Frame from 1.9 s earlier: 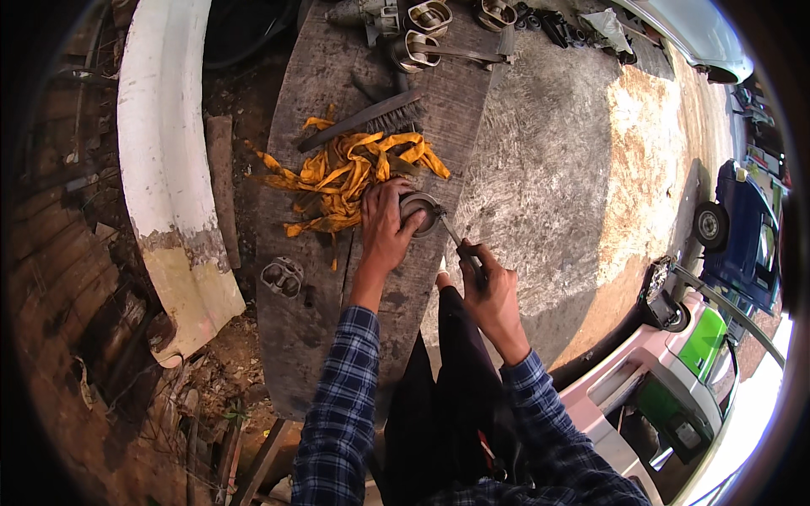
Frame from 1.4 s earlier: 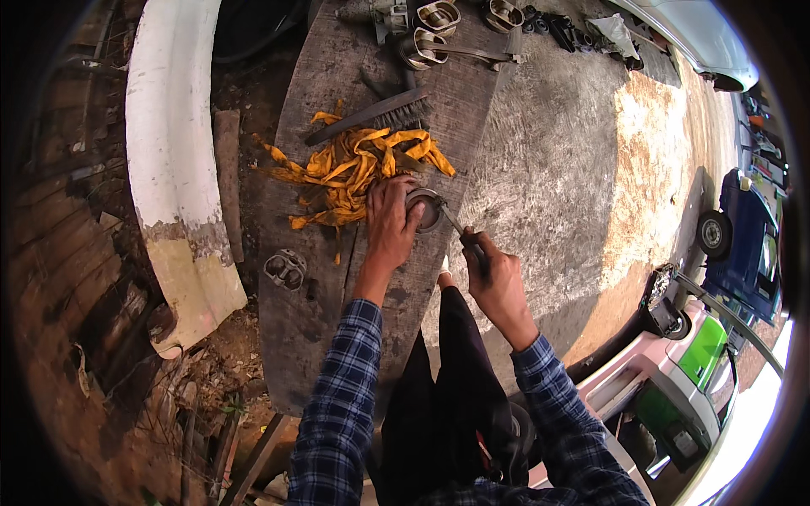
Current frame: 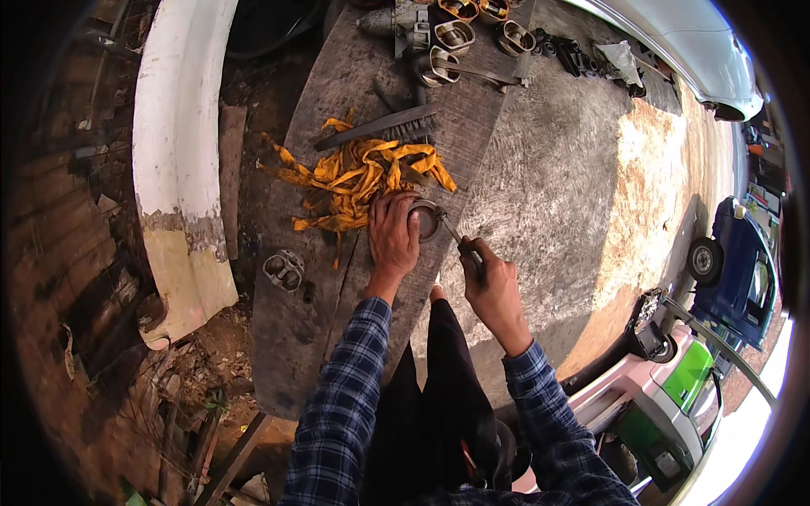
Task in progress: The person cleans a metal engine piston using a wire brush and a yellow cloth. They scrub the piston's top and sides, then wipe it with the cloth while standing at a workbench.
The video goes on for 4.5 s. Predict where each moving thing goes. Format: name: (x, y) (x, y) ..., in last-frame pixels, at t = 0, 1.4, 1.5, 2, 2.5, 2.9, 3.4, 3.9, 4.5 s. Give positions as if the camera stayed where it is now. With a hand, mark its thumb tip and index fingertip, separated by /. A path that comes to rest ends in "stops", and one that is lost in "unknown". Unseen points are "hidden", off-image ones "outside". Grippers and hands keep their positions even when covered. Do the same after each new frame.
small wire brush with dark handle: (463, 245) (485, 242) (481, 246) (476, 249) (454, 247) (454, 246) (457, 249) (474, 234) (452, 254)
left hand: (419, 210)/(417, 198) (431, 223)/(397, 198) (443, 232)/(406, 201) (425, 218)/(407, 180) (422, 208)/(411, 190) (421, 209)/(411, 192) (418, 208)/(412, 191) (423, 209)/(413, 192) (415, 210)/(407, 193)
right hand: (469, 274)/(468, 257) (488, 254)/(490, 240) (485, 256)/(487, 240) (481, 272)/(485, 250) (458, 273)/(458, 255) (455, 270)/(457, 254) (458, 265)/(458, 250) (476, 255)/(479, 240) (456, 272)/(458, 257)

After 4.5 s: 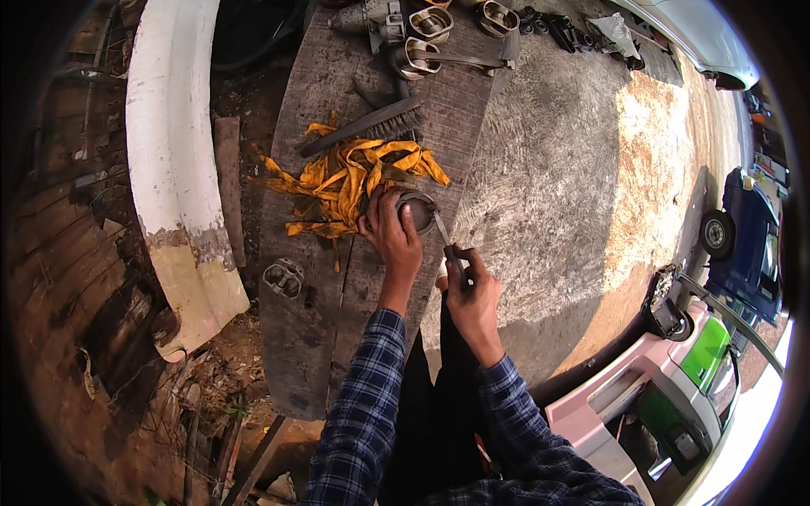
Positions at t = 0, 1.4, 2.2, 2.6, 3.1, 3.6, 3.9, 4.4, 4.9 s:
small wire brush with dark handle: (449, 249) (463, 235) (456, 237) (450, 227) (459, 229) (487, 223) (465, 236) (463, 237) (464, 224)
right hand: (455, 267)/(456, 252) (467, 250)/(466, 236) (458, 248)/(456, 233) (459, 247)/(456, 230) (460, 240)/(457, 225) (493, 238)/(494, 228) (473, 259)/(473, 239) (465, 250)/(465, 235) (471, 238)/(472, 220)

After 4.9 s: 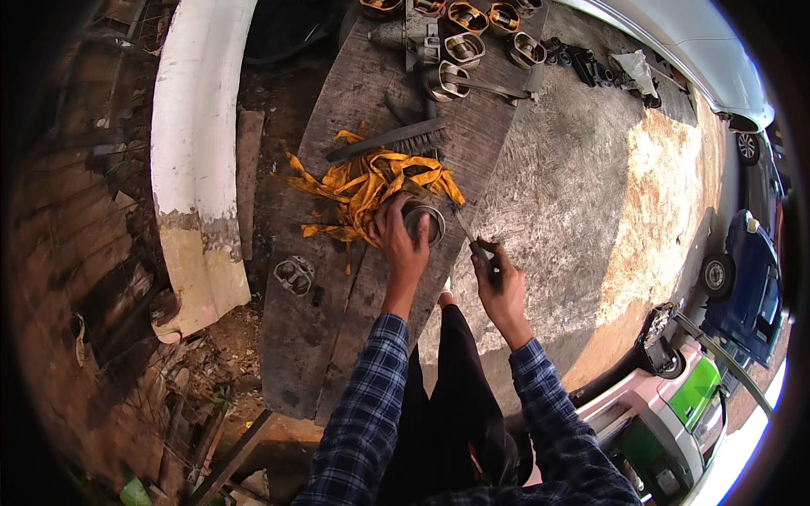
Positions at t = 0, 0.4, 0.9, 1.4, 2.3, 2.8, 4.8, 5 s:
metal engine piston: (424, 224) (414, 230) (336, 252) (340, 257) (354, 468) outside (261, 450) outside
small wire brush with dark handle: (475, 243) (469, 216) (404, 231) (402, 258) hidden hidden hidden hidden
yellow cloth: (377, 183) (377, 183) (377, 183) (372, 191) (411, 505) outside (353, 420) (296, 418)
left hand: (429, 216)/(413, 197) (433, 241)/(404, 206) (368, 249)/(314, 232) (374, 255)/(318, 236) (416, 494)/(305, 420) outside (299, 501)/(212, 374) outside/(134, 423)
right hand: (479, 257)/(482, 240) (471, 230)/(478, 218) (418, 236)/(418, 223) (373, 197)/(375, 177) outside unknown

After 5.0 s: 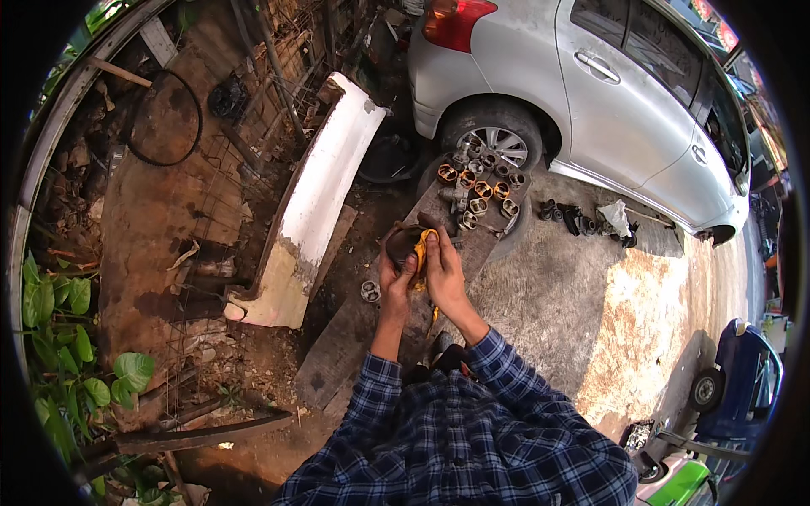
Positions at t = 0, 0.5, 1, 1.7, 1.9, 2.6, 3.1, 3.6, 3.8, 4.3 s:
metal engine piston: (404, 245) (418, 250) (424, 262) (403, 268) (415, 290) (418, 296) (420, 294) (423, 307) (429, 305) (417, 318)
yellow cloth: (423, 250) (434, 269) (443, 278) (453, 306) (451, 303) (446, 294) (443, 288) (425, 291) (444, 289) (440, 343)
left hand: (415, 254)/(403, 229) (416, 255)/(400, 224) (420, 262)/(423, 241) (390, 262)/(383, 253) (406, 270)/(405, 256) (396, 279)/(408, 261) (396, 279)/(409, 265) (397, 297)/(420, 285) (402, 294)/(424, 281) (398, 285)/(426, 297)
right hand: (433, 229)/(427, 217) (450, 232)/(430, 226) (449, 249)/(435, 221) (467, 288)/(461, 261) (436, 293)/(428, 256) (428, 298)/(421, 254) (441, 298)/(436, 277) (433, 302)/(434, 288) (438, 291)/(444, 278) (448, 341)/(437, 328)

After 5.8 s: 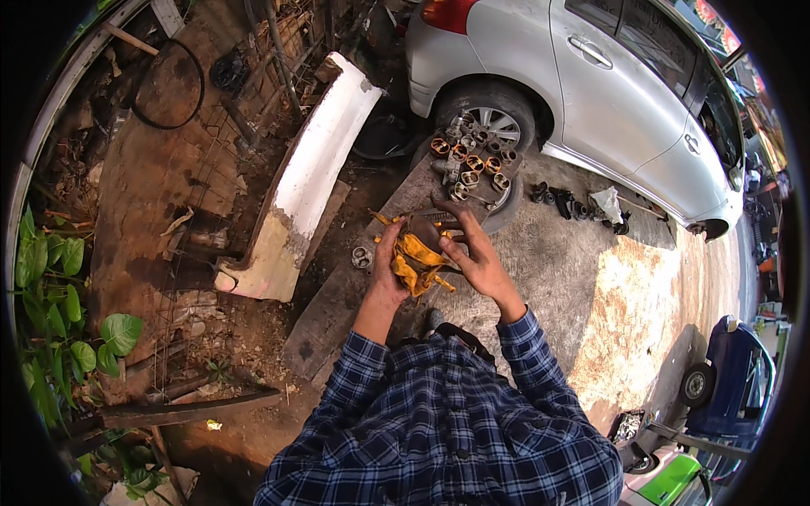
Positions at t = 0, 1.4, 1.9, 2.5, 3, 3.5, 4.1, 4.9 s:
metal engine piston: (413, 253) hidden (432, 234) (416, 279) (433, 251) (429, 238) (434, 246) (461, 251)
yellow cloth: (416, 262) (436, 212) (418, 241) (390, 266) (410, 264) (416, 225) (397, 252) (435, 258)
left hand: (395, 219)/(418, 219) (434, 210)/(430, 195) (419, 201)/(414, 210) (416, 235)/(416, 241) (423, 223)/(425, 223) (413, 229)/(410, 217) (406, 256)/(420, 240) (427, 264)/(436, 242)
right hand: (439, 244)/(440, 211) (442, 213)/(434, 200) (416, 248)/(443, 193) (418, 310)/(413, 253) (419, 278)/(433, 223) (421, 246)/(429, 216) (422, 266)/(443, 226) (495, 235)/(453, 233)

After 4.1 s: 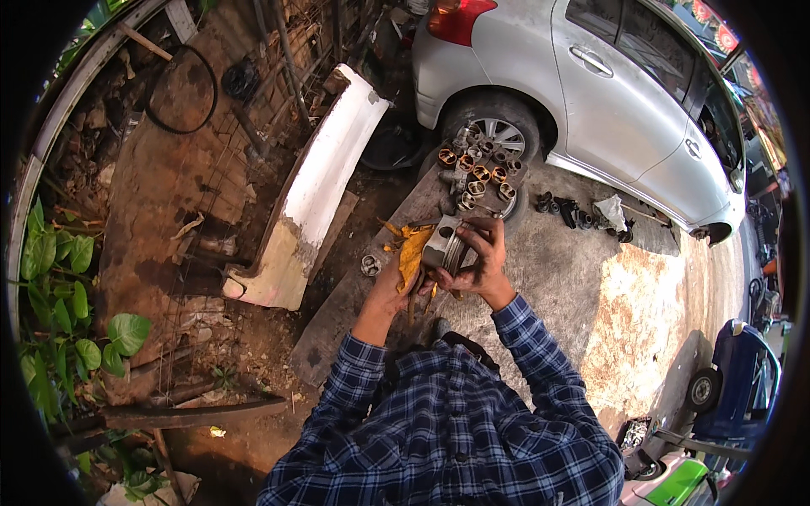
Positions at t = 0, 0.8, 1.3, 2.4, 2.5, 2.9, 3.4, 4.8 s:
metal engine piston: (447, 248) (472, 254) (463, 250) (459, 255) (459, 256) (465, 255) (464, 263) (467, 264)
yellow cloth: (410, 256) (448, 260) (437, 262) (429, 262) (430, 262) (439, 275) (443, 257) (449, 254)
left hand: (419, 258)/(433, 243) (440, 266)/(449, 244) (434, 276)/(443, 253) (420, 278)/(441, 266) (425, 279)/(443, 262) (431, 286)/(441, 264) (428, 266)/(448, 242) (439, 268)/(455, 245)
right hand: (435, 268)/(455, 228) (504, 238)/(464, 237) (494, 238)/(462, 231) (491, 229)/(449, 244) (493, 230)/(451, 242) (509, 234)/(459, 240) (496, 236)/(454, 252) (490, 237)/(465, 238)

